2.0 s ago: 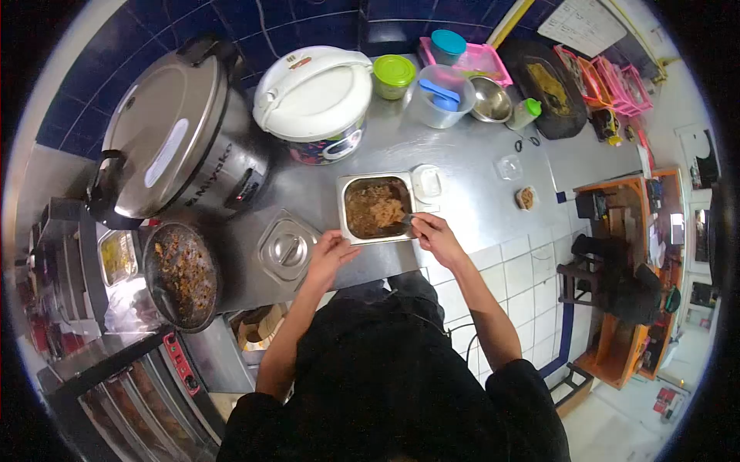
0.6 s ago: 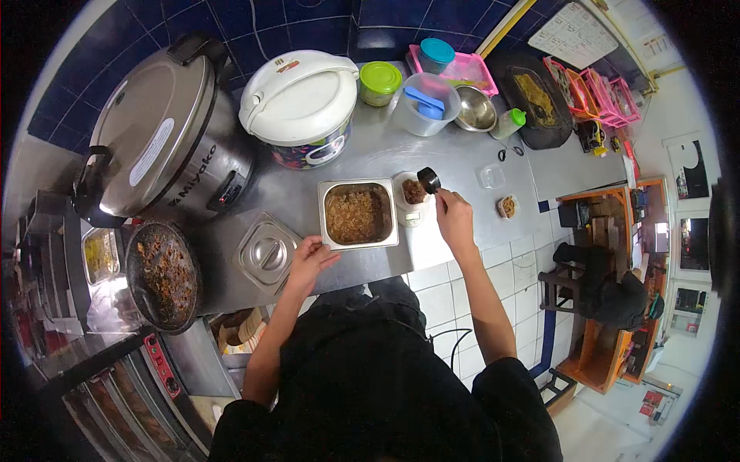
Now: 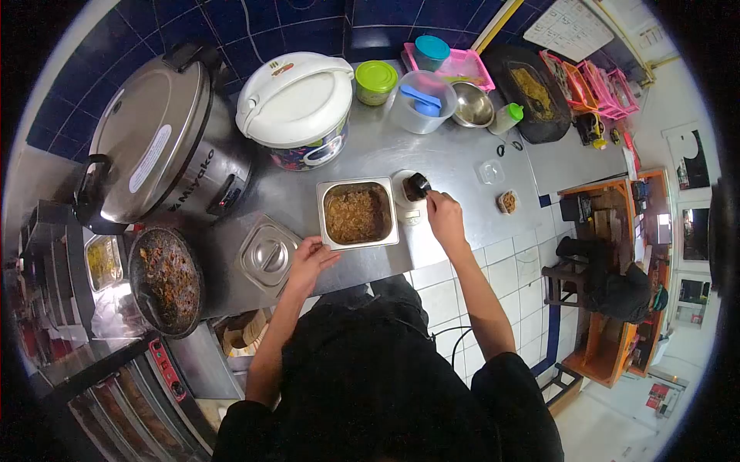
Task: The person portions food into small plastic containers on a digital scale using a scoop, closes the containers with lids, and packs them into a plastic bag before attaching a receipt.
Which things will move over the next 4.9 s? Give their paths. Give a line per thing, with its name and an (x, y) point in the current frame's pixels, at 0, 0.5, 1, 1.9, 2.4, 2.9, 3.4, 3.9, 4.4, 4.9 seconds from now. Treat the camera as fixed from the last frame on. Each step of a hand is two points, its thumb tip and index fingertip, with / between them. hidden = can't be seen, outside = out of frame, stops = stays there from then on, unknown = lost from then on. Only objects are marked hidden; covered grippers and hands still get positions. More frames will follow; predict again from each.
black scoop: (417, 186) (370, 227) (379, 227) (379, 227) (379, 227) (379, 227) (367, 227) (343, 215) (343, 216) (355, 230)
small clear plastic container: (410, 188) (410, 188) (415, 191) (527, 198) stops
small clear plastic container: (490, 171) (490, 171) (490, 171) (492, 173) (417, 180) (412, 185) stops
left hand: (327, 247)/(327, 241) (323, 245)/(325, 238) (308, 217)/(297, 207) (498, 188)/(494, 158) (427, 197)/(434, 161) (418, 196)/(419, 157) (314, 245)/(313, 236) (329, 251)/(330, 248) stops
right hand: (430, 198)/(430, 194) (383, 233)/(390, 220) (430, 197)/(419, 174) (532, 215)/(537, 184) (554, 236)/(567, 222) (513, 232)/(520, 211) (379, 232)/(387, 222) (349, 221)/(352, 223) (358, 222)/(359, 223) (359, 230)/(360, 228)

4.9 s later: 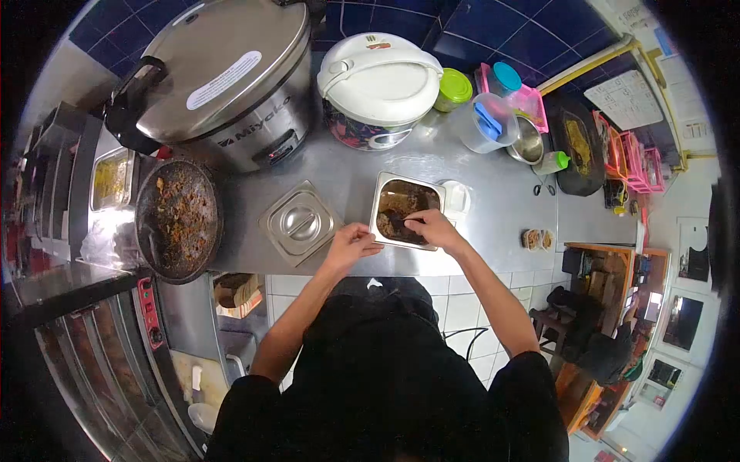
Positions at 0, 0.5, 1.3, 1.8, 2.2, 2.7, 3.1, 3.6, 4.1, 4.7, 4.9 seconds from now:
black scoop: (398, 223) (414, 219) (400, 220) (426, 211) (452, 200) (469, 199) (476, 195) (473, 194) (410, 215) stops
left hand: (372, 236)/(372, 234) (371, 237)/(371, 234) (374, 239)/(374, 236) (376, 233)/(377, 231) (375, 231)/(376, 230) (375, 231)/(376, 229) (374, 229)/(376, 229) (373, 230)/(376, 229) (363, 222)/(364, 218) (483, 222)/(485, 181) (479, 223)/(483, 182)
right hand: (406, 225)/(405, 223) (423, 216)/(422, 216) (420, 224)/(417, 222) (455, 220)/(450, 219) (482, 218)/(479, 219) (491, 214)/(487, 213) (489, 216)/(489, 213) (489, 211)/(488, 208) (434, 232)/(434, 229) (500, 300)/(517, 282) (540, 272)/(557, 255)

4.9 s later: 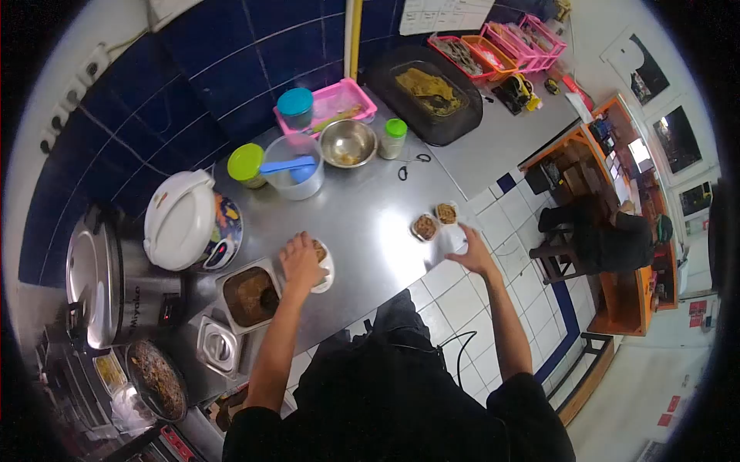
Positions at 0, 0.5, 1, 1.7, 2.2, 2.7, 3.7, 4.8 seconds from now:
small clear plastic container: (446, 214) (448, 191) (450, 182) stops
small clear plastic container: (424, 226) (424, 226) (423, 218) (426, 188) stops
small clear plastic container: (316, 251) (367, 238) (394, 220) (395, 206) stops
clear plastic lid: hidden hidden hidden hidden (331, 103) (440, 189) (420, 191) (421, 189)
left hand: (326, 271)/(304, 234) (382, 240)/(372, 214) (397, 218)/(394, 192) (320, 119)/(313, 125) (335, 105)/(330, 107) (437, 206)/(437, 196) (427, 198)/(415, 180) (426, 203)/(422, 183)
right hand: (446, 259)/(459, 224) (463, 193)/(453, 175) (436, 225)/(418, 190) (483, 169)/(480, 163) (478, 159)/(476, 160) (444, 203)/(427, 176) (423, 199)/(414, 187) (430, 200)/(430, 196)

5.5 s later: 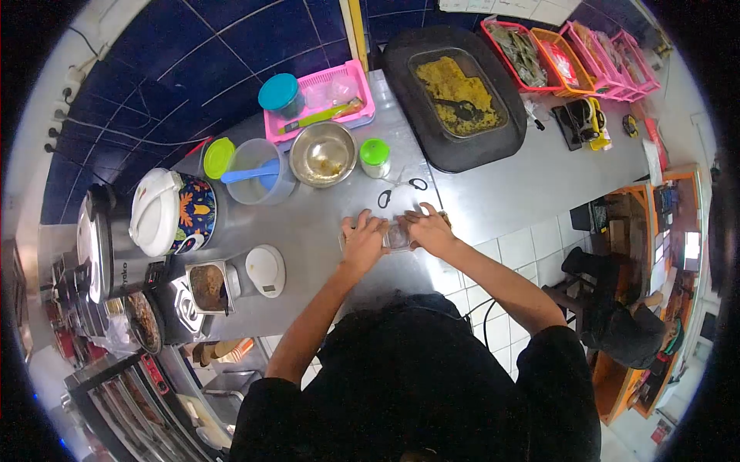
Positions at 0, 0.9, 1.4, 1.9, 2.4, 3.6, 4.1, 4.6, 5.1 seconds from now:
clear plastic lid: hidden hidden hidden (302, 91) (288, 211) (350, 241) (350, 241) hidden hidden
left hand: (387, 252)/(387, 223) (390, 250)/(386, 229) (315, 271)/(299, 254) (291, 306)/(280, 298) (331, 243)/(295, 195) (356, 257)/(353, 223) (354, 260)/(350, 226) (368, 222)/(348, 199) (370, 222)/(359, 201)
right hand: (414, 244)/(400, 216) (409, 254)/(399, 223) (318, 106)/(313, 85) (315, 104)/(311, 79) (327, 223)/(301, 183) (427, 258)/(423, 232) (419, 255)/(415, 230) (421, 256)/(417, 230) (441, 245)/(435, 223)

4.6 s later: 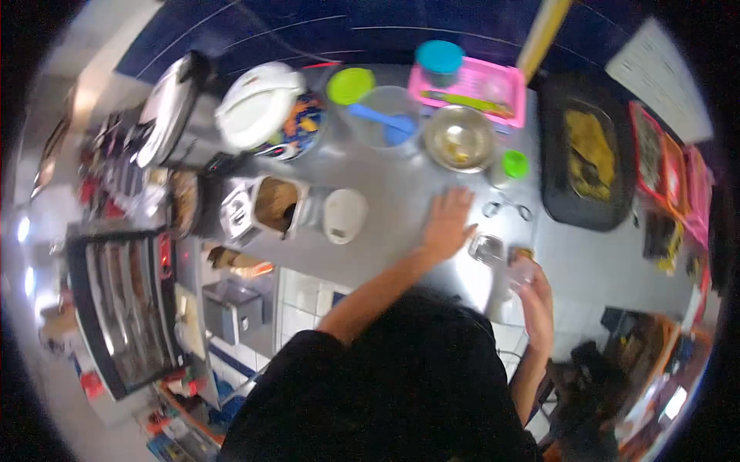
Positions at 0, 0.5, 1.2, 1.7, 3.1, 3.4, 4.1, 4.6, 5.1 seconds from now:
clear plastic lid: (519, 275) (530, 280) (508, 298) (505, 283) (515, 281) (541, 268) (528, 265) hidden hidden
clear plastic lid: hidden hidden (496, 293) (449, 249) (462, 296) (443, 269) (398, 252) (384, 227) (409, 209)
left hand: (477, 225)/(470, 194) (474, 224)/(474, 201) (491, 321)/(520, 272) (463, 286)/(468, 232) (442, 295)/(497, 278) (422, 268)/(468, 250) (375, 246)/(410, 231) (404, 233)/(390, 213) (427, 214)/(410, 184)
right hand: (520, 285)/(522, 259) (539, 284)/(537, 261) (507, 296)/(508, 272) (504, 291)/(511, 267) (496, 312)/(520, 264) (530, 282)/(552, 253) (527, 287)/(534, 245) (512, 248)/(521, 227) (516, 249)/(528, 228)

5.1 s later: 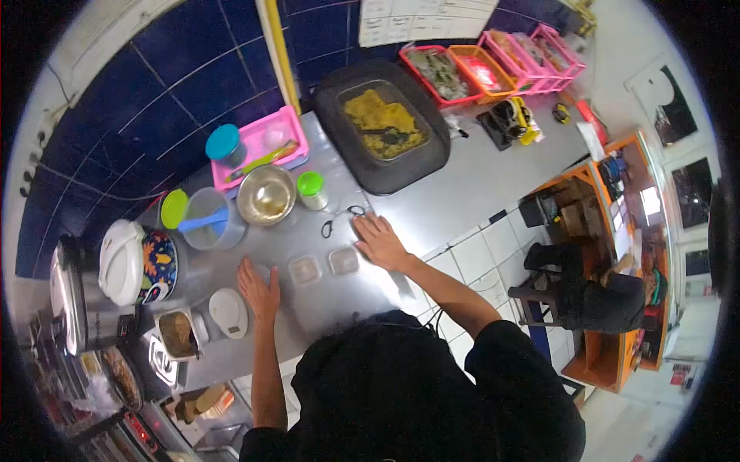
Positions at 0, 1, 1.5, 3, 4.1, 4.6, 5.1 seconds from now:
small clear plastic container: hidden (374, 245) hidden (526, 163) stops
small clear plastic container: (343, 261) (343, 261) (354, 259) (514, 166) stops
clear plastic lid: (343, 261) (343, 261) (354, 259) (514, 166) stops
clear plastic lid: hidden (375, 243) hidden (526, 163) stops
yellow and black cloth: (561, 113) (561, 113) (561, 113) (561, 113) (561, 113) (562, 129) (579, 142)
left hand: (274, 270)/(245, 257) (347, 283)/(319, 239) (350, 284)/(342, 246) (588, 159)/(585, 160) (566, 131)/(569, 135) (575, 130)/(569, 120) (584, 145)/(578, 142)
right hand: (360, 243)/(357, 220) (365, 253)/(376, 223) (363, 278)/(357, 241) (574, 150)/(563, 149) (560, 119)/(560, 111) (571, 127)/(572, 127) (581, 127)/(585, 132)

